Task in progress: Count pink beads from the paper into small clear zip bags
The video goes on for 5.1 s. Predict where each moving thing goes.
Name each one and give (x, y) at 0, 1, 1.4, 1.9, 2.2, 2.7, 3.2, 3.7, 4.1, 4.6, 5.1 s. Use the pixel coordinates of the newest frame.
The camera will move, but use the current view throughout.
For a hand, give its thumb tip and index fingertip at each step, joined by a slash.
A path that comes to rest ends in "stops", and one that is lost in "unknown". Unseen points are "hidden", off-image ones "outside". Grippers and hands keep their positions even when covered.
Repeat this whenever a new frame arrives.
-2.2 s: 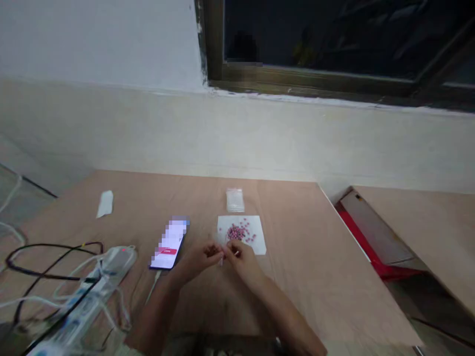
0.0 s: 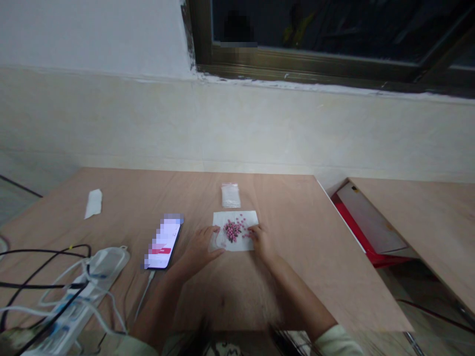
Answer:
right hand: (253, 233)/(247, 230) (249, 235)/(246, 237) (245, 232)/(243, 230) (246, 229)/(244, 231) (242, 232)/(242, 230) (235, 232)/(234, 229) (238, 237)/(236, 235) (238, 236)/(236, 236) (232, 229)/(231, 231) (238, 240)/(237, 239) (233, 234)/(231, 234)

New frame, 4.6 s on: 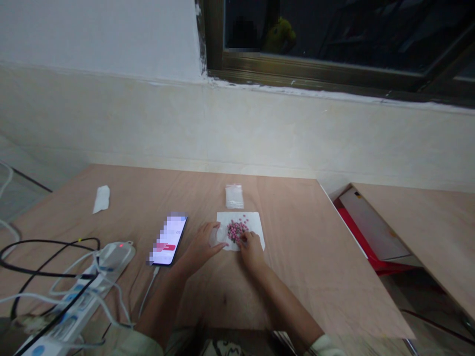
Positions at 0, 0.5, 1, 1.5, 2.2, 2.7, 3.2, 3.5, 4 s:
small clear zip bag: (220, 234) (221, 235) (218, 234) (219, 233) (220, 233) (223, 234) (223, 237) (228, 244) (231, 245)
left hand: (222, 243)/(220, 226) (225, 245)/(223, 227) (221, 242)/(218, 224) (222, 243)/(220, 224) (221, 243)/(220, 224) (224, 240)/(222, 223) (222, 239)/(221, 228) (221, 233)/(223, 234) (220, 236)/(223, 239)
right hand: (241, 240)/(239, 239) (236, 233)/(235, 234) (239, 241)/(237, 238) (238, 241)/(235, 239) (236, 240)/(234, 238) (224, 238)/(224, 231) (233, 235)/(233, 241) (239, 233)/(240, 234) (241, 233)/(240, 240)

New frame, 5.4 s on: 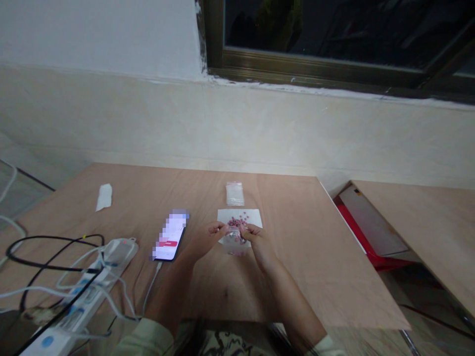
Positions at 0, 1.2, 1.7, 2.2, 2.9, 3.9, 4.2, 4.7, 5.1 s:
small clear zip bag: (236, 241) (287, 230) stops
small clear zip bag: hidden hidden (235, 193) (243, 193) (226, 242) (225, 235) (221, 230) stops
left hand: (228, 228)/(230, 234) (212, 239)/(213, 242) (212, 240)/(213, 243) (211, 237)/(214, 240) (225, 239)/(224, 243) (227, 246)/(227, 225) (225, 239)/(222, 222) stops
right hand: (239, 226)/(238, 237) (291, 229)/(291, 232) (246, 204)/(244, 194) (252, 194)/(246, 192) (227, 238)/(228, 244) (238, 227)/(237, 235) (251, 226)/(249, 224) (243, 223)/(242, 224) (250, 219)/(246, 215)

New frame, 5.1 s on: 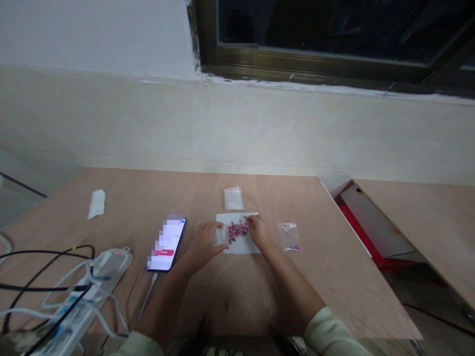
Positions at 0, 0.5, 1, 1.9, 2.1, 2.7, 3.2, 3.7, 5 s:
left hand: (227, 246)/(222, 227) (227, 243)/(224, 226) (224, 241)/(221, 225) (225, 239)/(222, 223) (227, 240)/(223, 224) (227, 240)/(222, 224) (227, 240)/(223, 224) (230, 239)/(223, 220) (210, 230)/(209, 227)
right hand: (250, 223)/(245, 219) (236, 223)/(234, 223) (245, 217)/(244, 218) (236, 221)/(234, 221) (249, 224)/(243, 222) (245, 228)/(243, 225) (247, 228)/(245, 229) (231, 231)/(230, 234) (244, 231)/(246, 233)

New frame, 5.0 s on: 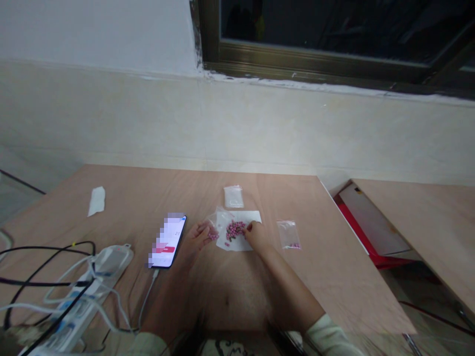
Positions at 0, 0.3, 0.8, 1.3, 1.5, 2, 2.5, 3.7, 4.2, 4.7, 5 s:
small clear zip bag: (218, 224) (218, 225) (227, 227) (229, 229) (230, 234) (234, 236) (233, 237) (236, 236) (266, 233) (287, 231) (287, 232)
left hand: (211, 227)/(210, 224) (211, 227)/(210, 225) (217, 232)/(217, 228) (220, 232)/(220, 228) (218, 229)/(218, 222) (222, 226)/(223, 227) (226, 230)/(226, 229) (224, 225)/(226, 225) (215, 240)/(216, 241) stops
right hand: (245, 229)/(246, 231) (245, 228)/(245, 229) (244, 212)/(243, 215) (239, 222)/(236, 221) (239, 226)/(235, 228) (242, 226)/(245, 229) (239, 226)/(239, 229) (243, 234)/(241, 239) unknown

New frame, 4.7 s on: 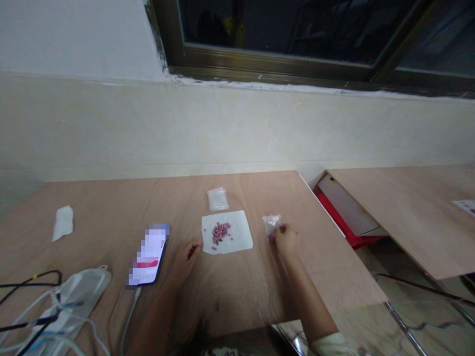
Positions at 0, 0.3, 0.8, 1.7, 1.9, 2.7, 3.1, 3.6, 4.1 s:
small clear zip bag: hidden hidden (217, 199) (220, 222) (218, 238) (209, 246) stops
left hand: (201, 248)/(202, 248) (201, 248)/(203, 248) (200, 249)/(203, 249) (195, 236)/(200, 232) (204, 240)/(207, 241) (204, 242)/(202, 248) (197, 248)/(211, 236) (208, 251)/(207, 233) (211, 256)/(209, 235)
right hand: (278, 227)/(279, 228) (280, 228)/(283, 228) (227, 210)/(223, 201) (234, 221)/(233, 226) (233, 234)/(234, 238) (217, 243)/(220, 249) (215, 247)/(217, 252) (230, 234)/(233, 237) (227, 235)/(227, 237)

